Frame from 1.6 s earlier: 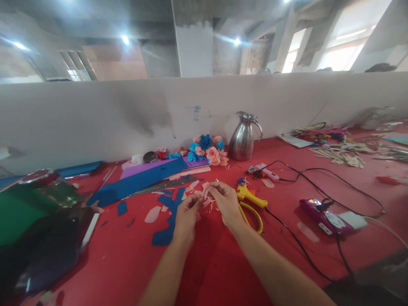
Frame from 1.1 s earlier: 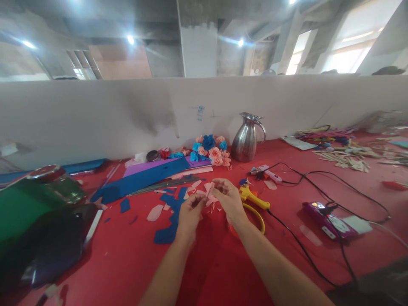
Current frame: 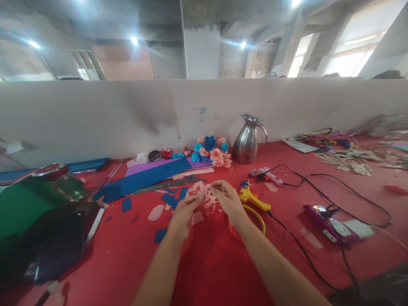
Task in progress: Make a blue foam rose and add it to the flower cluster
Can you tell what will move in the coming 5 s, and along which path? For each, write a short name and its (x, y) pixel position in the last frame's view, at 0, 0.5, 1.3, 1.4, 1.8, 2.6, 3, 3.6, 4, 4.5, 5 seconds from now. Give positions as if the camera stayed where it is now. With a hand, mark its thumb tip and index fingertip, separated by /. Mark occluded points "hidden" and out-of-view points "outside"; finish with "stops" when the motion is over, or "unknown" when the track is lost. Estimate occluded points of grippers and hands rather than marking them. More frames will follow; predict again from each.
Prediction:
small pink foam strip: (205, 192) (196, 189) (195, 190) stops
left hand: (205, 197)/(204, 197) (198, 194)/(197, 191) (198, 196)/(193, 189) (198, 196)/(193, 190) (199, 195)/(194, 188) (197, 195)/(192, 182) (199, 196)/(193, 188) (198, 196)/(188, 189) (199, 197)/(189, 189) (201, 197)/(201, 196) (201, 199)/(201, 195)
right hand: (211, 190)/(211, 188) (201, 203)/(198, 205) (201, 205)/(196, 207) (200, 205)/(196, 208) (201, 205)/(198, 210) (201, 204)/(199, 207) (201, 206)/(199, 210) stops

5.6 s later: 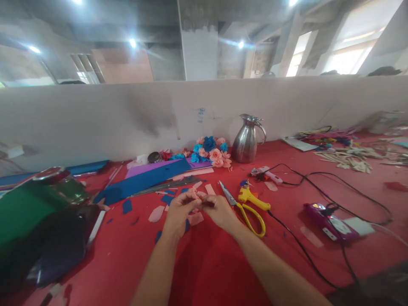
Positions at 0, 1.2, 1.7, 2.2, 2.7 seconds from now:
small pink foam strip: (194, 195) (195, 191) (175, 188) (192, 187) (181, 185)
left hand: (202, 200)/(198, 201) (200, 199)/(200, 198) (187, 191)/(186, 193) (198, 193)/(198, 196) (187, 190)/(187, 193)
right hand: (198, 206)/(195, 208) (196, 203)/(195, 209) (204, 199)/(202, 204) (205, 194)/(199, 194) (216, 184)/(215, 192)

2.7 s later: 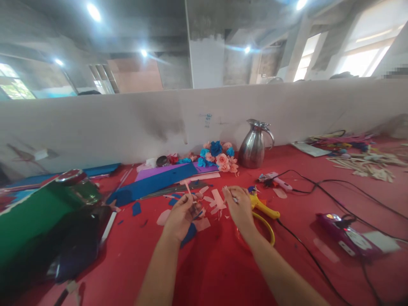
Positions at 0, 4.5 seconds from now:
small pink foam strip: (189, 190) (203, 197)
left hand: (194, 196)/(194, 198) (212, 204)/(211, 202)

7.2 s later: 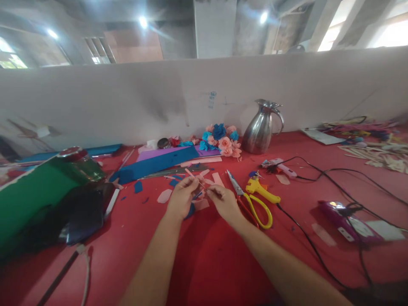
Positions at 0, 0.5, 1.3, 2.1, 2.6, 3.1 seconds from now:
small pink foam strip: (191, 175) (175, 167) (183, 174) (173, 175) (191, 178) (202, 175)
small blue foam piece: hidden hidden (191, 196) (192, 196) (205, 191) (210, 184)
left hand: (200, 181)/(201, 181) (180, 173)/(182, 175) (194, 182)/(195, 180) (186, 179)/(186, 180) (204, 186)/(201, 186) (206, 187)/(206, 183)
right hand: (209, 191)/(205, 195) (193, 217)/(187, 207) (193, 214)/(187, 212) (205, 201)/(201, 200) (210, 187)/(210, 185) (213, 181)/(209, 187)

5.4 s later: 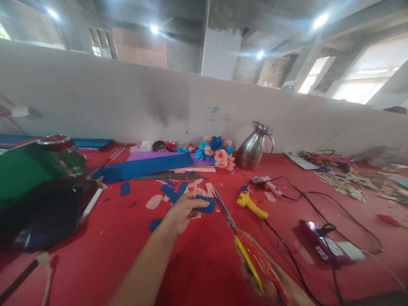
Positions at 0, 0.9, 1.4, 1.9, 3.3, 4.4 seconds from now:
small blue foam piece: (205, 204) (205, 204) (206, 205) (202, 196) (205, 204) (202, 213)
scissors with yellow and red handles: (236, 233) (236, 238) (240, 239) (236, 225) (227, 210) (227, 210)
left hand: (208, 202)/(204, 200) (209, 202)/(208, 201) (210, 204)/(207, 202) (205, 194)/(202, 194) (208, 202)/(203, 201) (203, 215)/(197, 214)
right hand: (266, 262)/(250, 242) (245, 256)/(239, 237) (246, 255)/(237, 238) (237, 238)/(233, 226) (246, 206)/(247, 195) unknown

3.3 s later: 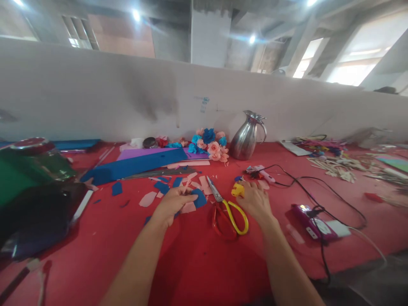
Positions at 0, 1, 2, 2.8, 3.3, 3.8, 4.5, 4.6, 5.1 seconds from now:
small pink foam strip: (187, 184) hidden hidden hidden hidden hidden (165, 180) (167, 183) (163, 181)
small blue foam piece: (198, 198) (197, 207) stops
yellow hot glue gun: (241, 191) hidden hidden (218, 216) (223, 212) (240, 196) stops
left hand: (200, 196)/(195, 196) (197, 209)/(191, 208) (196, 209)/(190, 212) (196, 209)/(191, 212) (196, 210)/(189, 213) (195, 209)/(190, 212) (171, 191)/(172, 189) (172, 191)/(172, 191) (166, 191)/(167, 191)

